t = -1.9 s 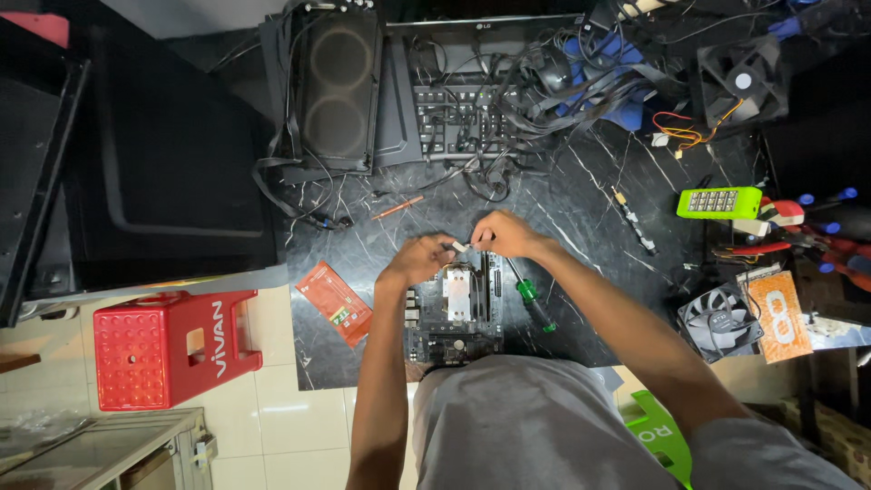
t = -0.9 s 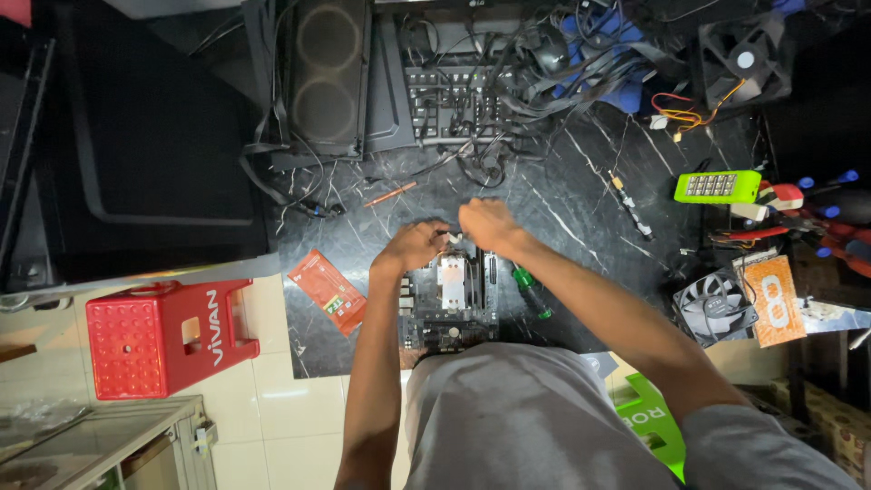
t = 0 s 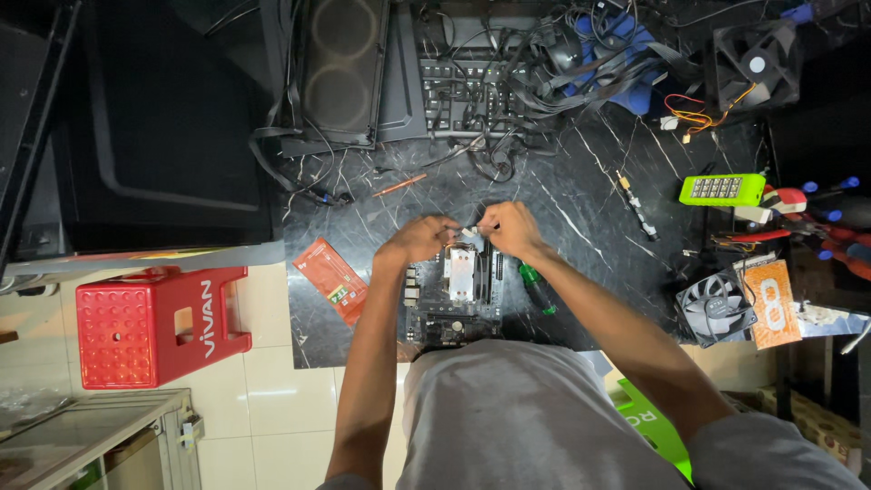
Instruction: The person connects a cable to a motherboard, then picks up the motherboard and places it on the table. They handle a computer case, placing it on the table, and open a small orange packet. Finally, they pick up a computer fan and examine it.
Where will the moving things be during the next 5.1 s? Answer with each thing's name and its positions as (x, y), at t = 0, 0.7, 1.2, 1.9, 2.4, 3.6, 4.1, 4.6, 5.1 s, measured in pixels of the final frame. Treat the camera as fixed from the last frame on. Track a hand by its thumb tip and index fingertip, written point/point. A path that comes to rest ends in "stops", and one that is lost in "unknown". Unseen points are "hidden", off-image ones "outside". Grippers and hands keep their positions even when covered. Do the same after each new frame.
cooler fan cable with white tag: (470, 231) (467, 228) (474, 225) (480, 211) (489, 227) (483, 236) stops
left hand: (454, 240)/(463, 235) (454, 241)/(463, 236) (499, 281)/(468, 246) (487, 265)/(471, 240) (493, 262)/(489, 247) (497, 263)/(492, 253) stops
right hand: (479, 238)/(477, 235) (476, 242)/(474, 238) (486, 240)/(482, 234) (496, 215)/(484, 211) (509, 238)/(500, 231) (495, 236)/(494, 238) (484, 234)/(490, 238) (491, 241)/(484, 237) (490, 241)/(483, 238)

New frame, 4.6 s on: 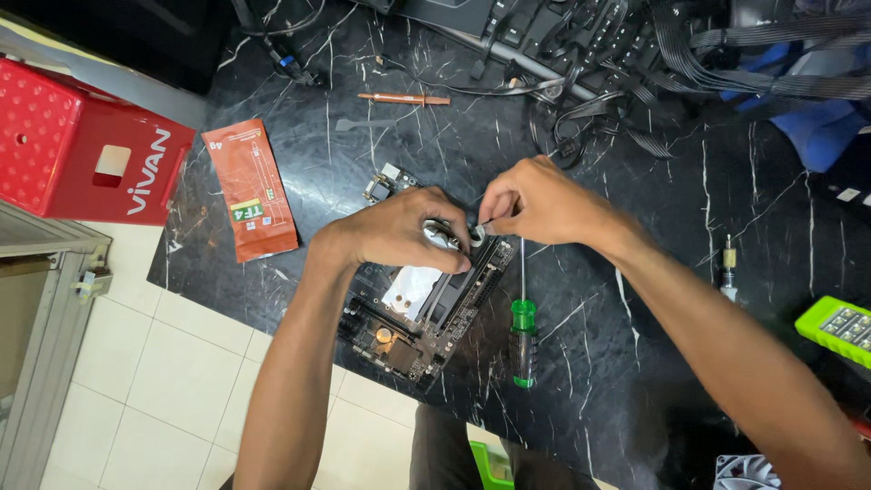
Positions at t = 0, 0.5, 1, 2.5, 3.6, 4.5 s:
right hand: (492, 239)/(485, 230) (490, 239)/(482, 230) (490, 233)/(484, 222) (501, 257)/(488, 249) (500, 239)/(485, 227) (505, 234)/(495, 227)

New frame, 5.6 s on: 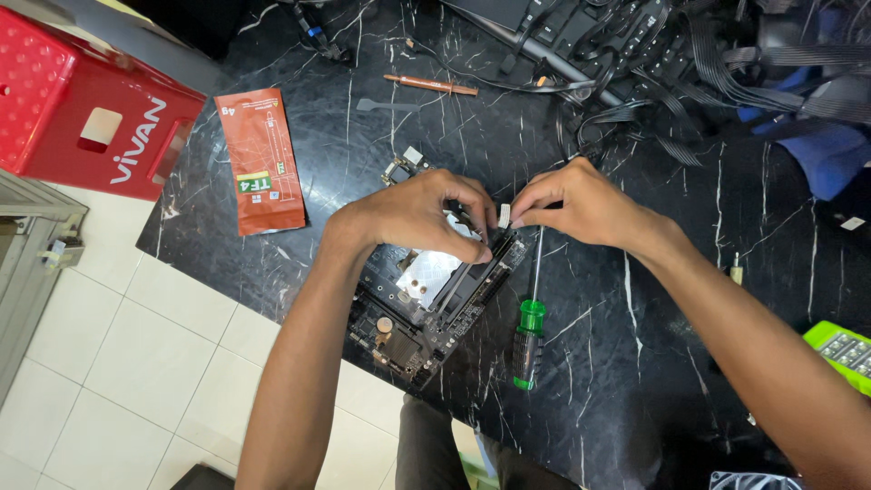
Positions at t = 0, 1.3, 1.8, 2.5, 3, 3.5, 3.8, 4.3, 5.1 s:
motherboard with CPU cooler: (430, 267) (429, 268) (427, 272) (426, 331) (407, 307) (408, 292) (402, 297) (450, 264) outside
cooler fan cable with white tag: (504, 215) (495, 229) (491, 230) hidden hidden hidden hidden hidden outside
left hand: (490, 268)/(495, 249) (487, 267)/(492, 247) (497, 268)/(494, 236) (439, 292)/(431, 245) (443, 255)/(449, 222) (451, 299)/(363, 193) (450, 331)/(354, 207) (470, 289)/(362, 150) unknown
right hand: (520, 229)/(510, 227) (521, 230)/(513, 235) (534, 229)/(527, 194) (443, 312)/(489, 253) (449, 294)/(491, 248) (506, 304)/(505, 295) (512, 290)/(511, 302) (572, 252)/(580, 242) outside

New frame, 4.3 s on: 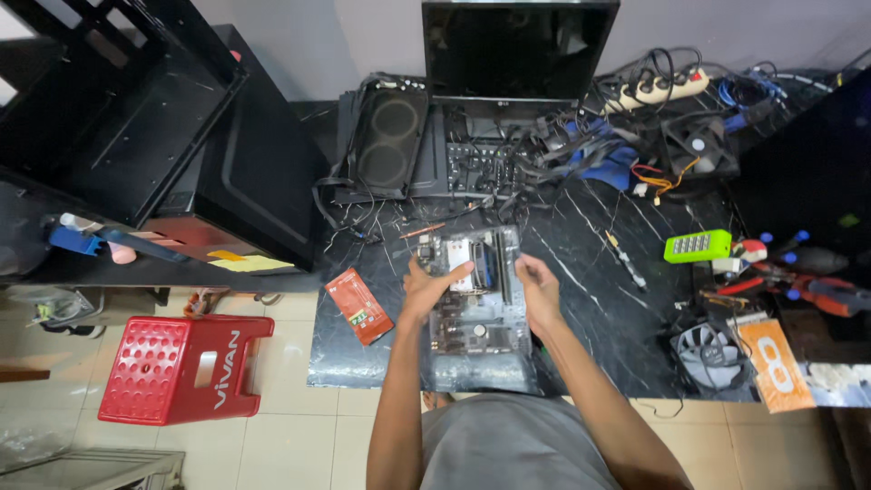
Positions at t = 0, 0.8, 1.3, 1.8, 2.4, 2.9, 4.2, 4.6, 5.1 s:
motherboard with CPU cooler: (471, 291) (533, 225) (560, 223) (578, 225) (566, 227) (554, 225) (544, 219) stops
cooler fan cable with white tag: hidden (570, 186) (600, 201) (667, 196) (662, 192) (636, 200) (642, 187) (600, 190) (596, 181)
left hand: (477, 273)/(416, 265) (541, 282)/(458, 177) (606, 191)/(599, 184) (647, 251)/(614, 216) (652, 323)/(605, 212) (631, 329)/(617, 215) (639, 247)/(612, 194) (604, 193)/(594, 200) (589, 205)/(582, 195)
right hand: (519, 265)/(522, 260) (606, 213)/(593, 194) (651, 219)/(619, 192) (674, 222)/(638, 186) (657, 220)/(626, 193) (652, 221)/(614, 193) (640, 208)/(608, 180) (636, 207)/(604, 180) (632, 208)/(608, 176)

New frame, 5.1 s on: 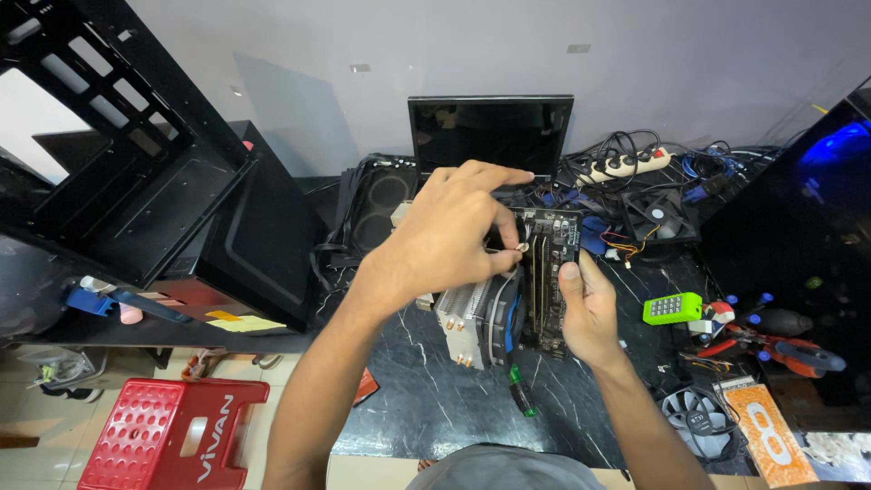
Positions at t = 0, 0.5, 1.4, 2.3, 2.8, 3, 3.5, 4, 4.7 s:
motherboard with CPU cooler: (495, 283) (493, 283) (498, 266) (499, 274) (498, 277) (500, 274) (506, 276) (533, 242) (555, 228)
cooler fan cable with white tag: (521, 249) (520, 251) (525, 230) (525, 239) (525, 246) (527, 242) (530, 254) (580, 209) (580, 209)
left hand: (516, 269)/(510, 261) (502, 267)/(506, 263) (519, 253)/(528, 241) (531, 261)/(534, 248) (521, 264)/(527, 252) (522, 254)/(527, 247) (522, 270)/(530, 262) (513, 297)/(489, 177) (566, 303)/(541, 244)
right hand: (570, 272)/(549, 245) (573, 269)/(548, 244) (578, 257)/(561, 231) (575, 262)/(556, 234) (576, 266)/(552, 247) (578, 264)/(558, 236) (586, 268)/(572, 238) (619, 232)/(590, 228) (633, 215)/(604, 225)

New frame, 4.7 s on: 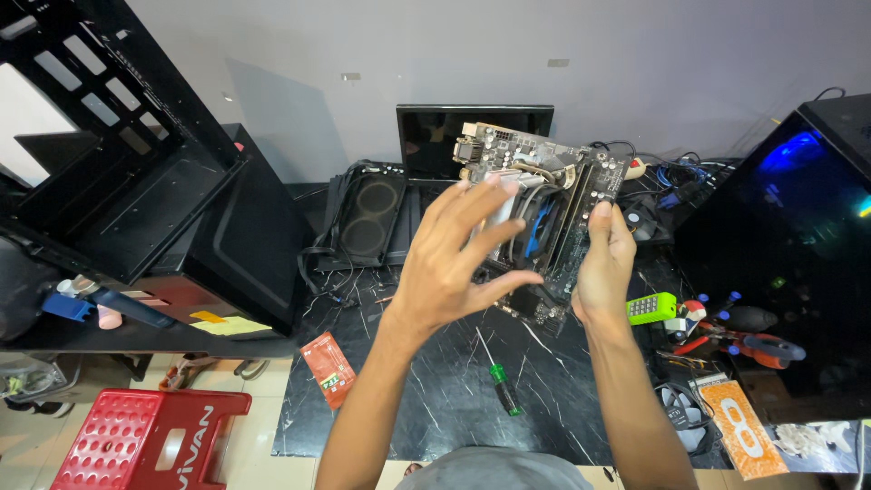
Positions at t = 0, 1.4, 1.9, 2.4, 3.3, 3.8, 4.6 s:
motherboard with CPU cooler: (536, 225) (516, 240) (509, 250) (507, 257) (516, 254) (512, 257) (480, 290)
cooler fan cable with white tag: (565, 177) (548, 196) (546, 207) (538, 214) (551, 215) (546, 209) (515, 246)
left hand: (546, 288)/(522, 231) (495, 276)/(535, 215) (495, 305)/(531, 235) (490, 328)/(520, 250) (536, 329)/(555, 208) (568, 334)/(552, 230) (416, 263)/(415, 256)
right hand: (608, 211)/(582, 221) (584, 237)/(575, 218) (582, 249)/(570, 229) (577, 252)/(564, 234) (590, 241)/(568, 250) (586, 244)/(564, 250) (553, 262)/(535, 255)

